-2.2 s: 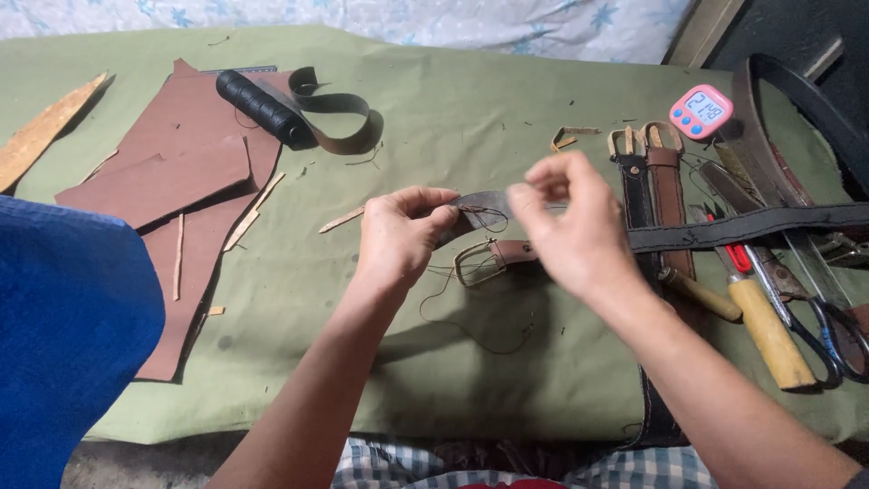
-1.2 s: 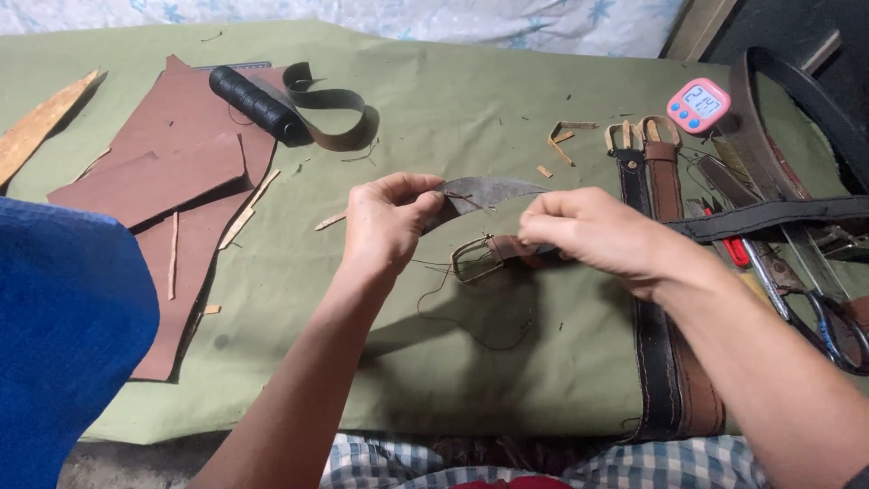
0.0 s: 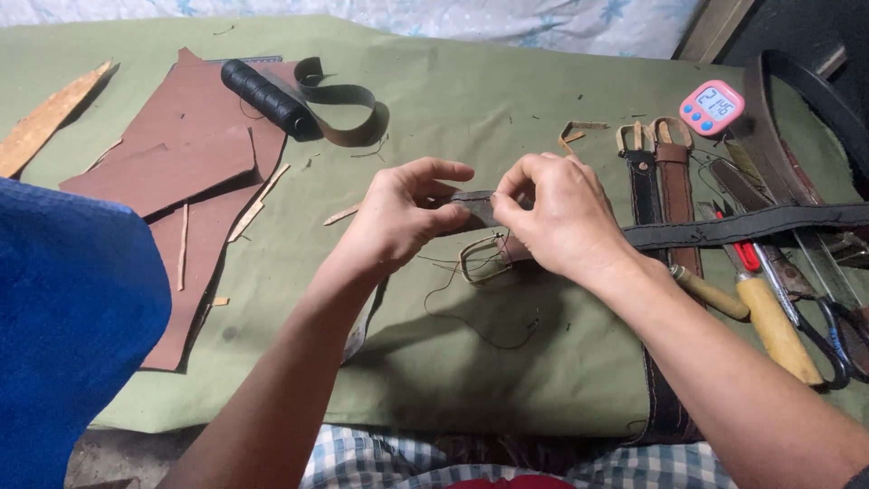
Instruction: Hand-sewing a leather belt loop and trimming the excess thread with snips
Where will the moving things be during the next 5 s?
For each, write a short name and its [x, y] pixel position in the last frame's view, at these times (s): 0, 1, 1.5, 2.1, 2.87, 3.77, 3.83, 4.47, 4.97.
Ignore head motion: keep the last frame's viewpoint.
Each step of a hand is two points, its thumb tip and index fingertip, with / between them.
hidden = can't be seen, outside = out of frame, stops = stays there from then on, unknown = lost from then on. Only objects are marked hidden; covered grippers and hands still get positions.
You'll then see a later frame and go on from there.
grey leather strap with buckle: [472, 211] [470, 229] [477, 232] [485, 254] [489, 200] [487, 214] [487, 213] [489, 221] [490, 220]
dark sewing thread: [472, 198] [487, 218] [482, 219] [488, 239] [500, 185] [482, 193] [482, 193] [488, 200] [490, 201]
left hand: [476, 217]/[479, 176] [487, 232]/[491, 213] [471, 228]/[478, 211] [480, 250]/[487, 245] [477, 186]/[475, 181] [466, 198]/[463, 208] [466, 199]/[464, 209] [471, 205]/[469, 217] [473, 205]/[469, 218]
right hand: [498, 196]/[503, 202] [499, 226]/[498, 231] [490, 224]/[487, 231] [483, 239]/[493, 256] [571, 158]/[563, 150] [843, 239]/[824, 237] [820, 243]/[808, 241] [734, 253]/[747, 261] [738, 267]/[768, 259]

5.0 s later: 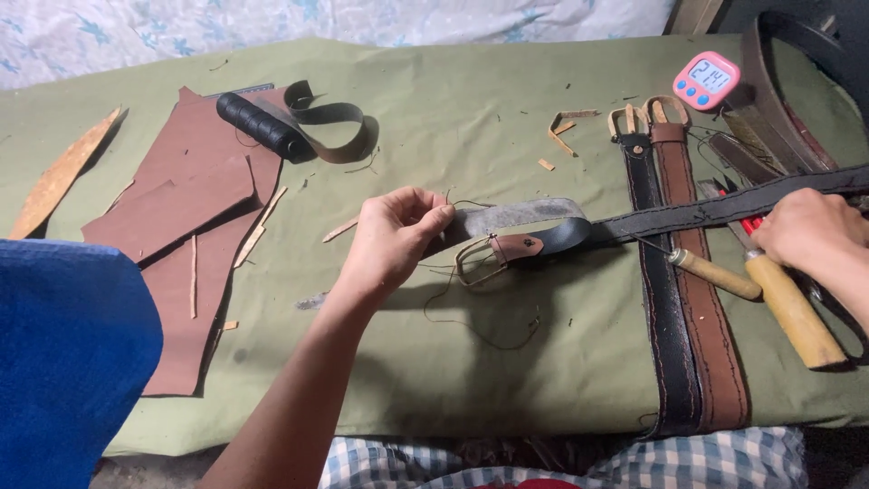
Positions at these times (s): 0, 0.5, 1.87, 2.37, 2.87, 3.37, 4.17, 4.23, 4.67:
grey leather strap with buckle: [468, 221] [471, 222] [474, 217] [458, 222] [449, 226] [448, 238] [450, 237] [450, 237] [449, 225]
red thread snips: [744, 217] [752, 216] hidden [478, 229] [458, 246] [457, 234] [457, 223] [459, 223] [523, 196]
dark sewing thread: [466, 202] [469, 203] [468, 195] [455, 198] [453, 196] [456, 199] [456, 199] [453, 202] [434, 196]
left hand: [450, 208]/[447, 221] [454, 210]/[451, 222] [458, 203]/[455, 206] [440, 199]/[440, 214] [441, 202]/[443, 208] [449, 219]/[450, 225] [451, 218]/[448, 224] [449, 217]/[447, 224] [432, 209]/[431, 212]

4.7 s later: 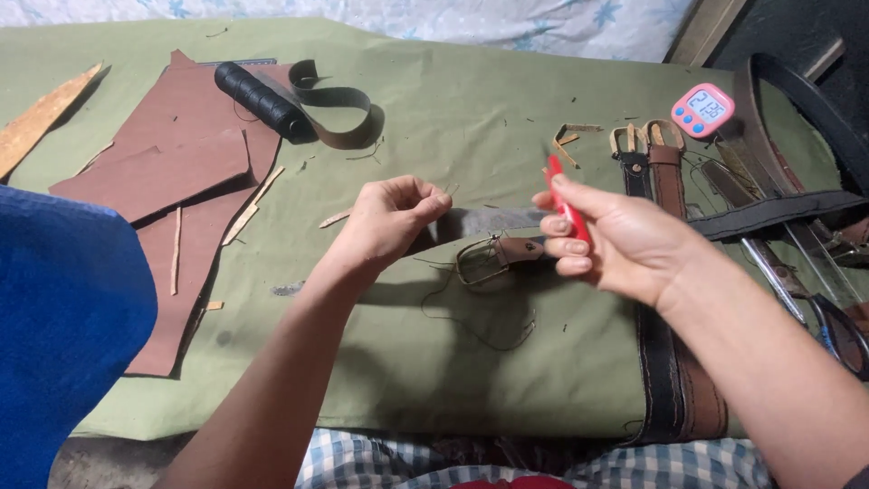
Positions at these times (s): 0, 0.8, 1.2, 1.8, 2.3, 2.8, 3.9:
grey leather strap with buckle: [464, 223] [469, 222] [471, 223] [454, 215] [450, 225] [463, 225] [449, 233]
red thread snips: [565, 198] [808, 252] [773, 267] [752, 264] stops
left hand: [449, 205]/[446, 208] [447, 199]/[443, 215] [451, 200]/[447, 214] [451, 184]/[448, 191] [460, 191]/[456, 186] [462, 200]/[465, 188] [448, 212]/[427, 188]
right hand: [547, 177]/[535, 202] [787, 251]/[786, 280] [764, 266]/[780, 287] [486, 190]/[480, 180] [457, 202]/[462, 190] [472, 208]/[472, 199] [468, 212]/[452, 190]

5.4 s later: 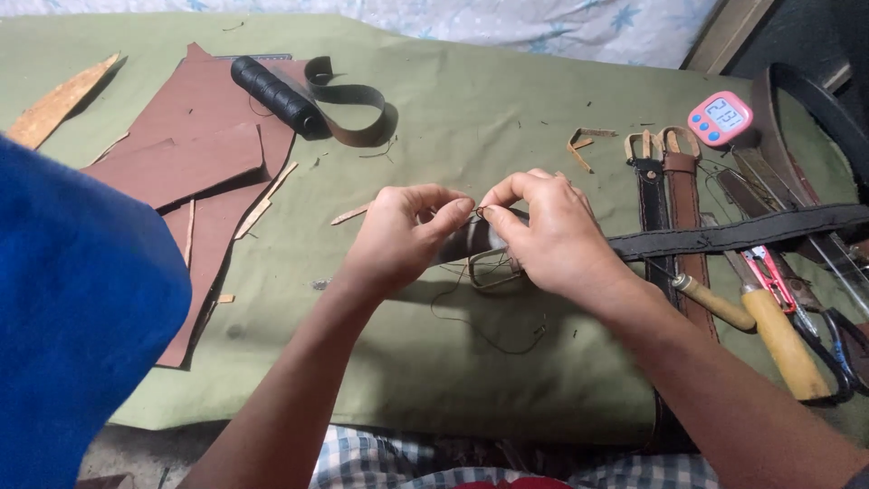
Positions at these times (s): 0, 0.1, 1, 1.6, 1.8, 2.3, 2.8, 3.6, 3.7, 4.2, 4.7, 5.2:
grey leather strap with buckle: [472, 238] [472, 238] [474, 244] [469, 245] [470, 245] [472, 249] [480, 225] [487, 225] [488, 224] [487, 227] [483, 230] [479, 234]
left hand: [465, 210]/[472, 206] [465, 213]/[472, 212] [472, 219]/[472, 217] [477, 221]/[479, 218] [478, 220]/[478, 217] [482, 224]/[478, 221] [472, 215]/[470, 211] [461, 217]/[463, 218] [461, 219]/[464, 220] stops
right hand: [494, 210]/[488, 211] [492, 211]/[485, 212] [497, 220]/[484, 221] [493, 230]/[485, 225] [493, 225]/[487, 224] [488, 216]/[488, 231] [518, 199]/[510, 204] [514, 219]/[517, 220] [515, 221]/[518, 221] [519, 218]/[525, 220] [513, 215]/[517, 213] [505, 212]/[508, 213]

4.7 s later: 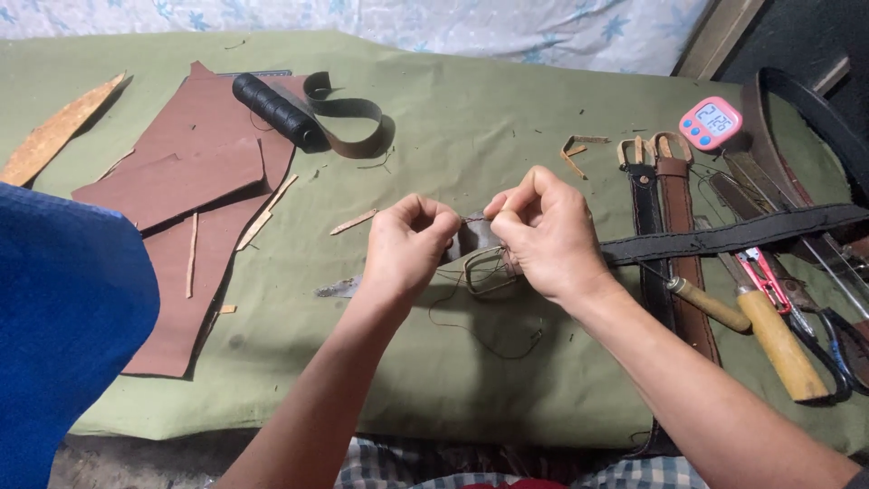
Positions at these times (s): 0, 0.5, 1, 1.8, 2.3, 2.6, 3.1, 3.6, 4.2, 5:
grey leather strap with buckle: [474, 236] [470, 241] [475, 245] [475, 243] [478, 249] [479, 253] [480, 253] [485, 246] [482, 240] [484, 230]
left hand: [453, 225]/[455, 225] [456, 230]/[457, 231] [467, 226]/[471, 224] [472, 216]/[470, 211] [483, 220]/[491, 204] [483, 222]/[498, 209] [482, 219]/[495, 207] [477, 219]/[488, 210] [478, 210]/[487, 207] [464, 210]/[451, 189]
right hand: [502, 221]/[505, 219] [494, 218]/[496, 219] [499, 211]/[496, 213] [487, 206]/[505, 196] [487, 211]/[507, 197] [487, 216]/[507, 197] [489, 212]/[507, 193] [479, 224]/[488, 207] [487, 224]/[486, 212] [496, 214]/[499, 213]

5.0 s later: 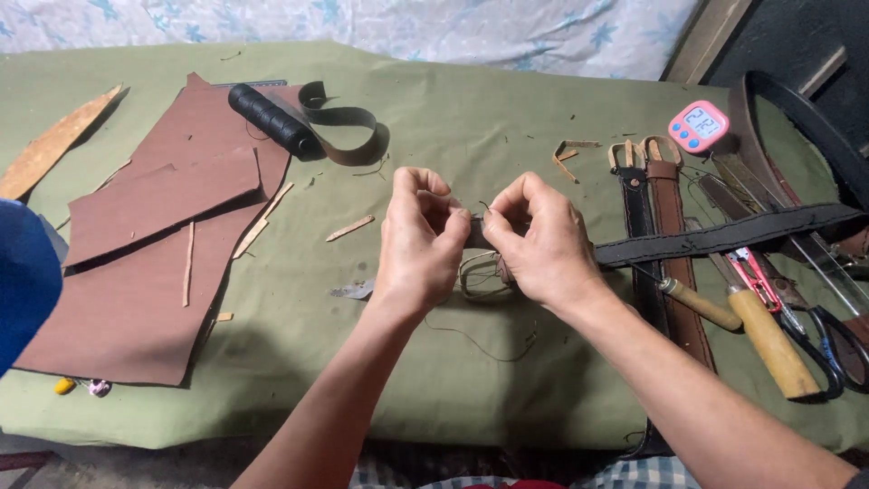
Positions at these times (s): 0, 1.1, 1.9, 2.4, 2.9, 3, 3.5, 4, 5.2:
left hand: [456, 214]/[443, 194] [455, 198]/[442, 180] [479, 208]/[473, 204] [483, 218]/[474, 209] [484, 216]/[480, 210] [485, 217]/[480, 209] [484, 217]/[482, 212] [485, 214]/[475, 201] [484, 211]/[473, 205]

